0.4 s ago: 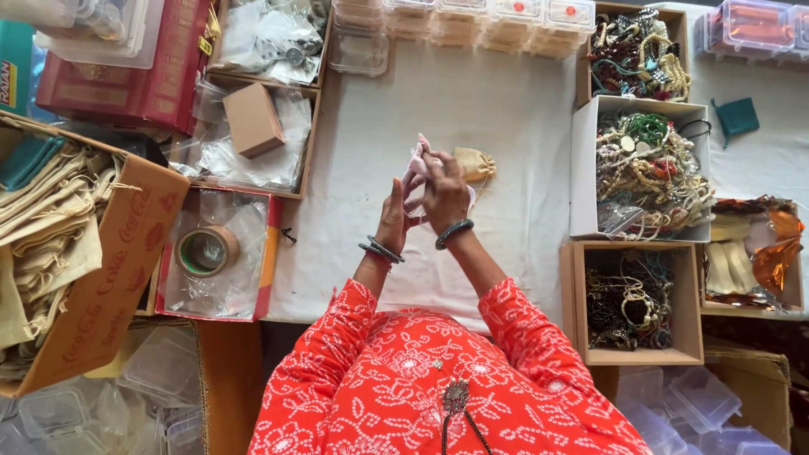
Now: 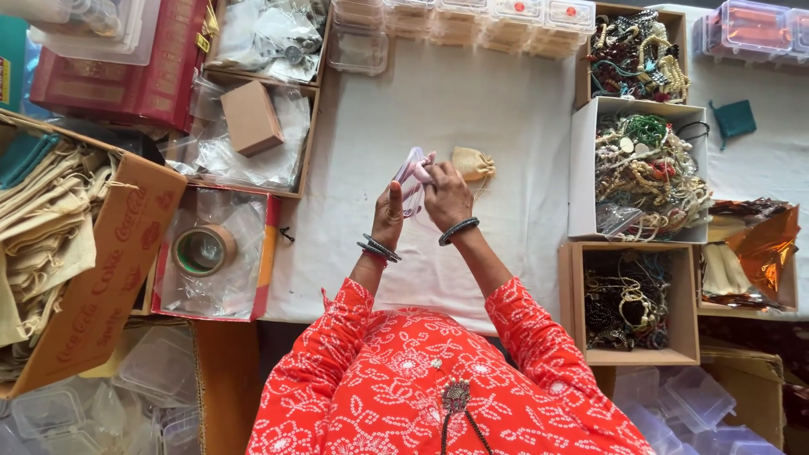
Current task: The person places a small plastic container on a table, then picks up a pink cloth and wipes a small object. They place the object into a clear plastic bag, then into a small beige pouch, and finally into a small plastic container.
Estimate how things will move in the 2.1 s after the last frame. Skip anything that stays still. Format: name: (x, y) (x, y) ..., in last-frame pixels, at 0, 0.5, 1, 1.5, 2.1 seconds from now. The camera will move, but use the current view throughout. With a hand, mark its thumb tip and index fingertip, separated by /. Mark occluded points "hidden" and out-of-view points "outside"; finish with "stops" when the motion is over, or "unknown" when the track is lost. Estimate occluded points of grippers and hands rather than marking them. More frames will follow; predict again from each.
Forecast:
small clear plastic container: (408, 178) (412, 173) (402, 160) (412, 166) (432, 159)
pink cloth: (421, 173) (411, 205) (423, 190) (428, 202) (461, 191)
left hand: (394, 183)/(413, 165) (394, 176)/(407, 164) (403, 178)/(412, 164) (410, 181)/(417, 165) (426, 170)/(426, 172)
right hand: (428, 179)/(426, 167) (425, 207)/(412, 198) (422, 211)/(414, 193) (427, 190)/(427, 183) (433, 198)/(419, 184)

